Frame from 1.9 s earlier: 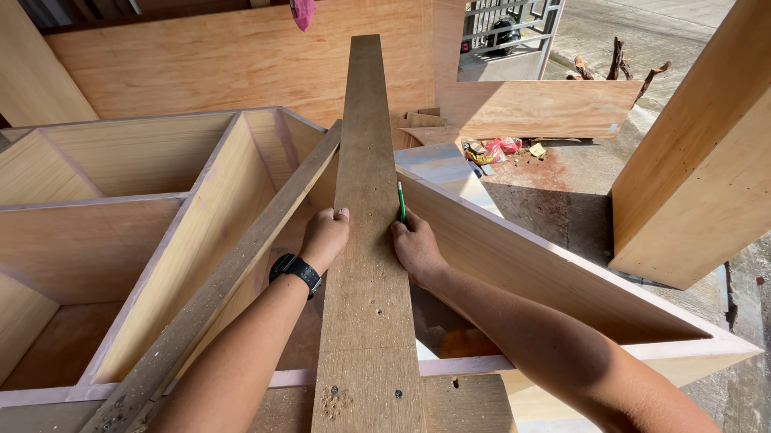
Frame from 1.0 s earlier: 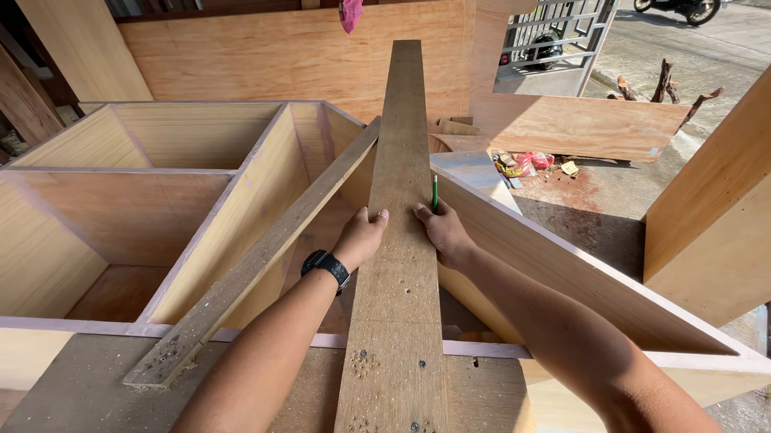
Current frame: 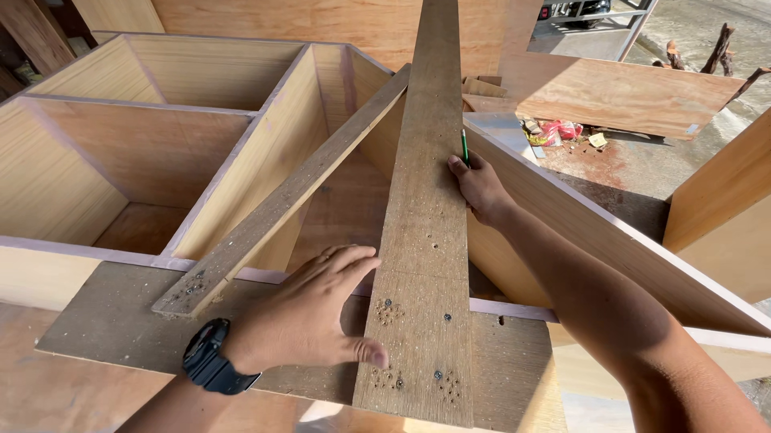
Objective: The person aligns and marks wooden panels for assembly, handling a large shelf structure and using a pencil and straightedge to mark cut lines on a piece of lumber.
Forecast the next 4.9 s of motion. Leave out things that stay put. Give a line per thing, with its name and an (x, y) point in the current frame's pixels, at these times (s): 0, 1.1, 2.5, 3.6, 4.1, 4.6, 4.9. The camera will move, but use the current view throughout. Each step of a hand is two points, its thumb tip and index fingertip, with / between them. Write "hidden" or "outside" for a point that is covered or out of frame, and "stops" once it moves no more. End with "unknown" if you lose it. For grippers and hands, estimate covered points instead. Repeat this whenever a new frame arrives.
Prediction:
wooden T-square jig with diagonal brace: (426, 188) (423, 202) stops
green pencil: (465, 149) (464, 161) (461, 160) (535, 339) (530, 349) (527, 346) (540, 350)
left hand: (386, 374)/(380, 266) (306, 423)/(354, 327) (303, 376)/(352, 330) (304, 365)/(349, 324) (309, 371)/(356, 322) stops
right hand: (452, 165)/(446, 166) (446, 175)/(440, 178) (442, 174)/(434, 177) (491, 327)/(480, 314) (482, 338)/(474, 330) (482, 339)/(471, 332) (492, 333)/(476, 324)

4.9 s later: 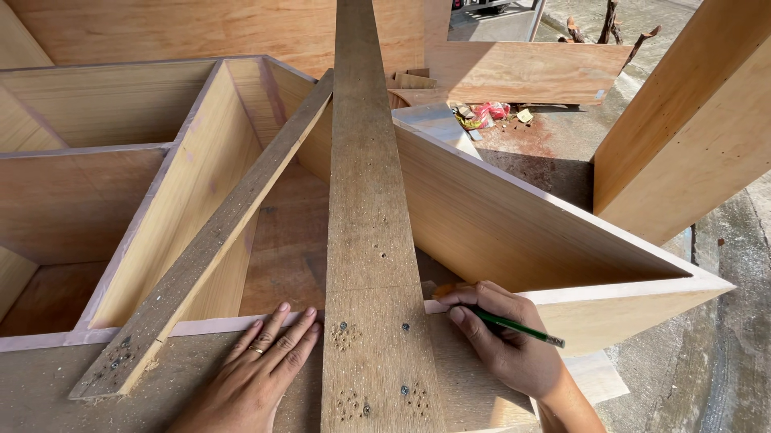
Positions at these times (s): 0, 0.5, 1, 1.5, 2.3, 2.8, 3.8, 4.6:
green pencil: (504, 322) (504, 317) (507, 324) (514, 330) (515, 323) (512, 324) (542, 346) (530, 350)
left hand: (282, 397)/(320, 336) (325, 316)/(319, 252) (342, 161)/(341, 162) (354, 171)/(350, 175) (362, 171)/(345, 178) (360, 169)/(345, 176) (361, 167)/(359, 168) (357, 171)/(353, 174)
right hand: (458, 316)/(441, 311) (471, 309)/(459, 305) (468, 327)/(460, 319) (474, 326)/(466, 320) (472, 332)/(468, 310) (475, 322)/(458, 308) (538, 413)/(488, 328) (540, 427)/(477, 344)

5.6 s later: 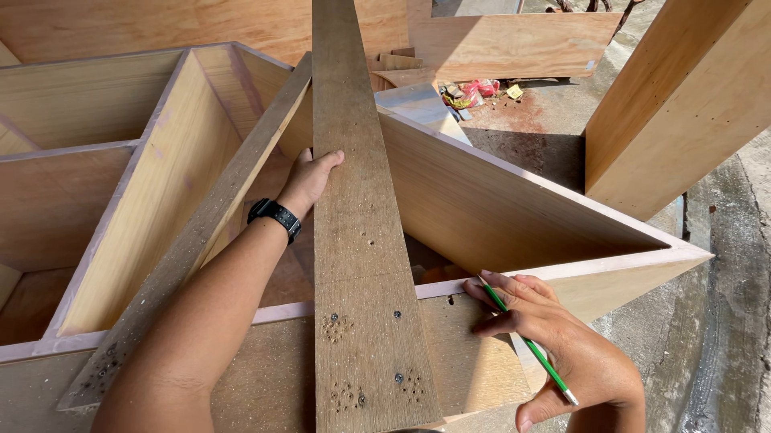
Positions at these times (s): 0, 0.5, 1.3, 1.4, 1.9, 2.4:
green pencil: (526, 340) (525, 329) (489, 303) (476, 303) (484, 321) (512, 339)
left hand: (344, 159)/(338, 160) (342, 169)/(316, 168) (339, 172)/(321, 156) (339, 171)/(321, 156) (340, 171)/(321, 157) (319, 173)/(309, 196)
right hand: outside/(477, 344) (515, 425)/(481, 314) (455, 291)/(444, 293) (440, 299)/(430, 295) (443, 311)/(433, 312) (488, 328)/(466, 317)

